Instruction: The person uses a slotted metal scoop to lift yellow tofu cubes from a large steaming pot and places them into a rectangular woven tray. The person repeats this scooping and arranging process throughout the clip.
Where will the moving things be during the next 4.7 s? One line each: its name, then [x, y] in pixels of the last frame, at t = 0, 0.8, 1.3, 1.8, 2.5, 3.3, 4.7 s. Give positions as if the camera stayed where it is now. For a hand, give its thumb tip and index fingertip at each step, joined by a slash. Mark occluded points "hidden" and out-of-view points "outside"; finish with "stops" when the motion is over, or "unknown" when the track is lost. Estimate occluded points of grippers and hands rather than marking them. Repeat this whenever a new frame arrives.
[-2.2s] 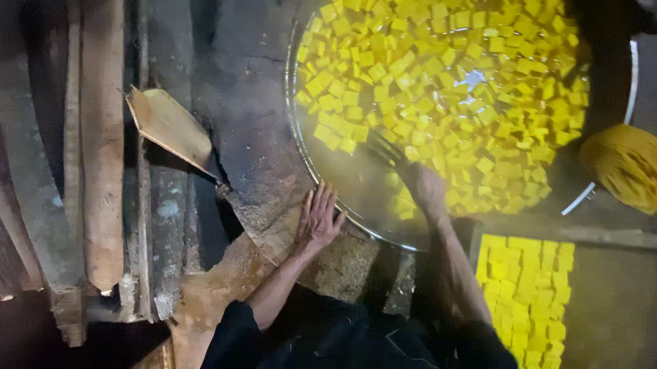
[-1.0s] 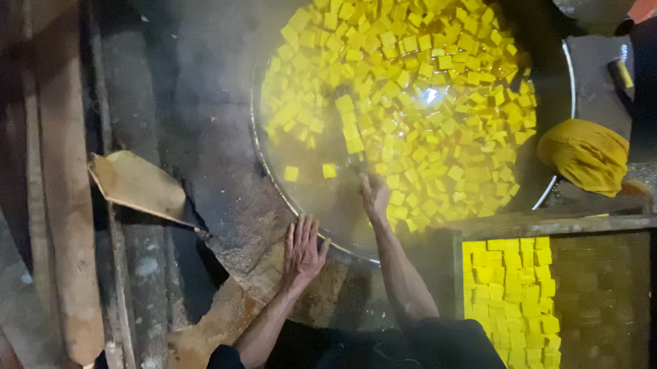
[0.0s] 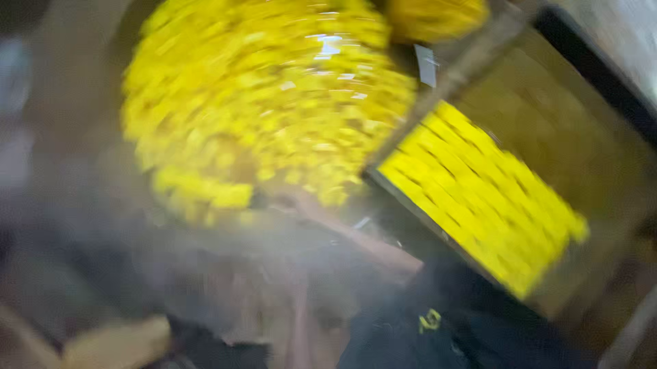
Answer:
slotted metal scoop: [234, 195] [495, 95] [473, 111] [468, 82] [298, 175] [242, 142] [277, 125]
row of yellow tofu cubes: [210, 191] [512, 81] [480, 105] hidden hidden hidden hidden
row of yellow tofu cubes: hidden hidden hidden hidden hidden [224, 133] [270, 117]
left hand: [298, 229]/[277, 220] [438, 148]/[433, 129] [446, 126]/[443, 112] [353, 175]/[343, 166] [308, 213]/[289, 209] stops
right hand: [290, 206]/[291, 199] [521, 127]/[528, 126] [498, 153]/[506, 146] [491, 138]/[496, 129] [322, 183]/[332, 188] [273, 153]/[283, 151] [294, 132]/[305, 132]

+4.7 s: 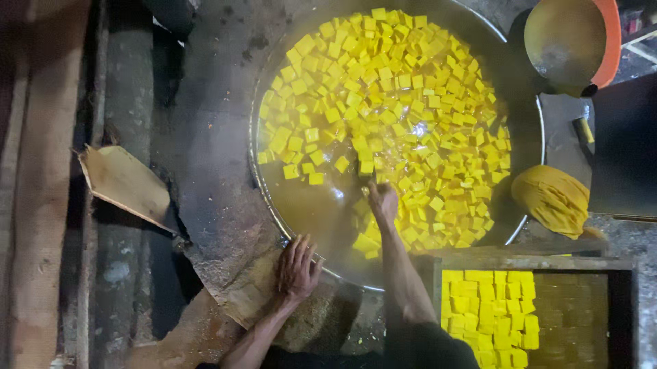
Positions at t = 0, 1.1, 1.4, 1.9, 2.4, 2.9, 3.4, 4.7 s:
slotted metal scoop: [364, 164] outside outside outside outside outside [531, 363] [489, 318]
row of yellow tofu cubes: [363, 152] outside outside outside [492, 362] outside hidden hidden
left hand: [321, 260]/[313, 242] [440, 298]/[454, 296] [470, 307]/[480, 303] [495, 330]/[511, 338] [494, 322]/[491, 319] [488, 301]/[472, 295] [318, 215]/[313, 218] [313, 246]/[306, 233]
right hand: [370, 183]/[375, 190] outside outside outside outside outside outside outside

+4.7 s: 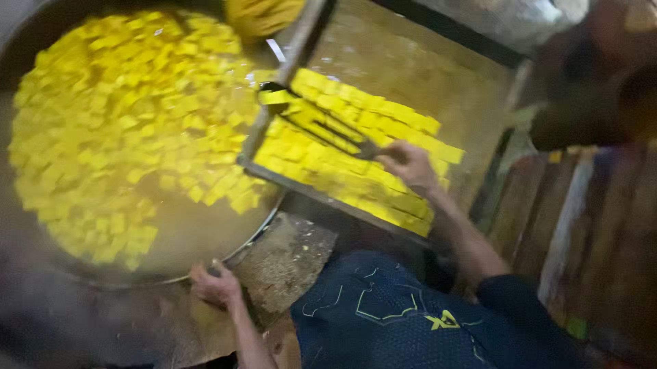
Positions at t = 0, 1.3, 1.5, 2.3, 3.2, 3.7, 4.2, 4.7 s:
slotted metal scoop: [323, 125] [502, 155] [441, 138] [180, 207] [197, 204] [169, 238] [170, 221] [160, 209]
single yellow tofu cube: [274, 96] [440, 148] hidden hidden hidden hidden hidden hidden
row of yellow tofu cubes: hidden hidden hidden hidden [206, 201] [165, 233] [164, 218] [158, 207]
left hand: [216, 256]/[201, 258] [434, 171]/[431, 171] [386, 220]/[384, 209] [208, 259]/[185, 260] stops
right hand: [380, 160]/[385, 154] [531, 207]/[538, 208] [465, 192]/[470, 192] [201, 207]/[215, 195] [233, 203]/[239, 192] [193, 237]/[200, 230] [202, 226]/[213, 220] [193, 215]/[202, 203]

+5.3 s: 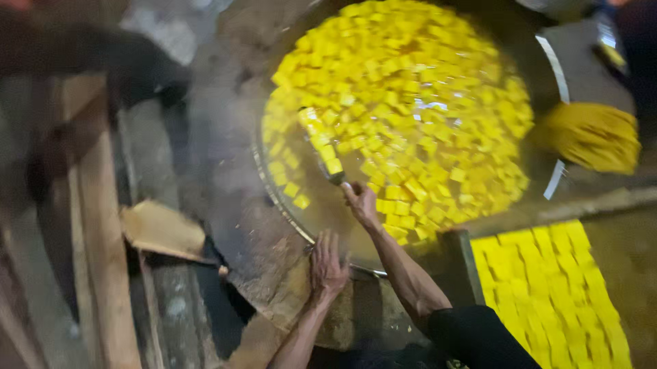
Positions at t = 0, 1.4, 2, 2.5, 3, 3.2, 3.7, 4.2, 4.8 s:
slotted metal scoop: [325, 154] [629, 299] [397, 249] [349, 198] [320, 193] [342, 207] [325, 176] [398, 179] outside
row of yellow tofu cubes: [321, 141] [611, 280] stops
row of yellow tofu cubes: hidden hidden hidden [325, 182] [300, 174] [334, 196] [317, 163] [393, 162] outside
left hand: [348, 253]/[332, 234] [335, 292]/[326, 285] [341, 289]/[322, 274] [334, 282]/[313, 267] [332, 281]/[312, 266] [332, 280]/[311, 266] [332, 279]/[312, 264] [334, 276]/[313, 260] [341, 290]/[319, 274]
right hand: [343, 185]/[346, 191] [629, 359]/[637, 359] [441, 292]/[444, 290] [368, 219]/[377, 216] [347, 215]/[352, 216] [368, 236]/[372, 236] [346, 206]/[350, 206] [429, 235]/[431, 231] outside

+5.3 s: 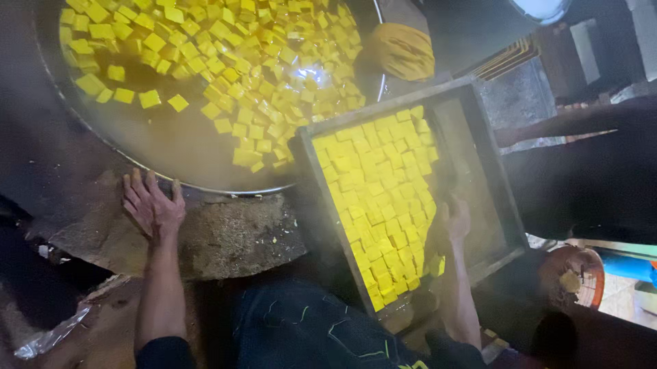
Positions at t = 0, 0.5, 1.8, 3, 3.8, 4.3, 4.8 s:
slotted metal scoop: [441, 164] [412, 113] [199, 86] [208, 98] [190, 101] [215, 109] [175, 59]
row of yellow tofu cubes: hidden hidden [177, 68] [203, 93] [166, 92] [199, 95] [160, 42]
left hand: [178, 182]/[149, 170] [202, 177]/[167, 165] [198, 168]/[165, 154] [201, 169]/[169, 158] [202, 170]/[169, 158] [203, 172]/[169, 158] [196, 165]/[162, 151]
right hand: [446, 201]/[455, 190] [379, 162]/[381, 161] [228, 109]/[239, 116] [244, 125]/[252, 127] [214, 112]/[228, 118] [233, 124]/[246, 135] [198, 86]/[210, 99]

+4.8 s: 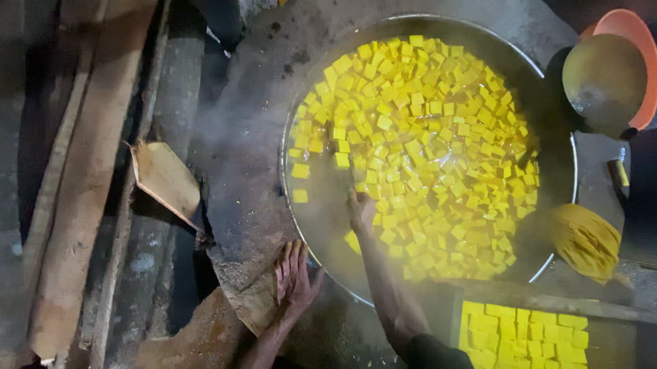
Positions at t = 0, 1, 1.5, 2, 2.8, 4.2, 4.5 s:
slotted metal scoop: [344, 164] [347, 202] [326, 183] [403, 221] [357, 258] [355, 220] [353, 212]
row of yellow tofu cubes: [341, 148] [346, 194] [323, 171] [402, 205] [355, 245] [355, 208] [353, 197]
left hand: [323, 269]/[303, 244] [323, 273]/[304, 248] [324, 275]/[305, 251] [317, 283]/[298, 257] [319, 282]/[296, 257] [325, 280]/[302, 253] [323, 282]/[302, 254]
right hand: [350, 192]/[350, 203] [365, 235]/[366, 240] [348, 216]/[351, 220] [420, 273]/[423, 278] [377, 299]/[375, 312] [368, 255]/[366, 265] [368, 244]/[365, 254]

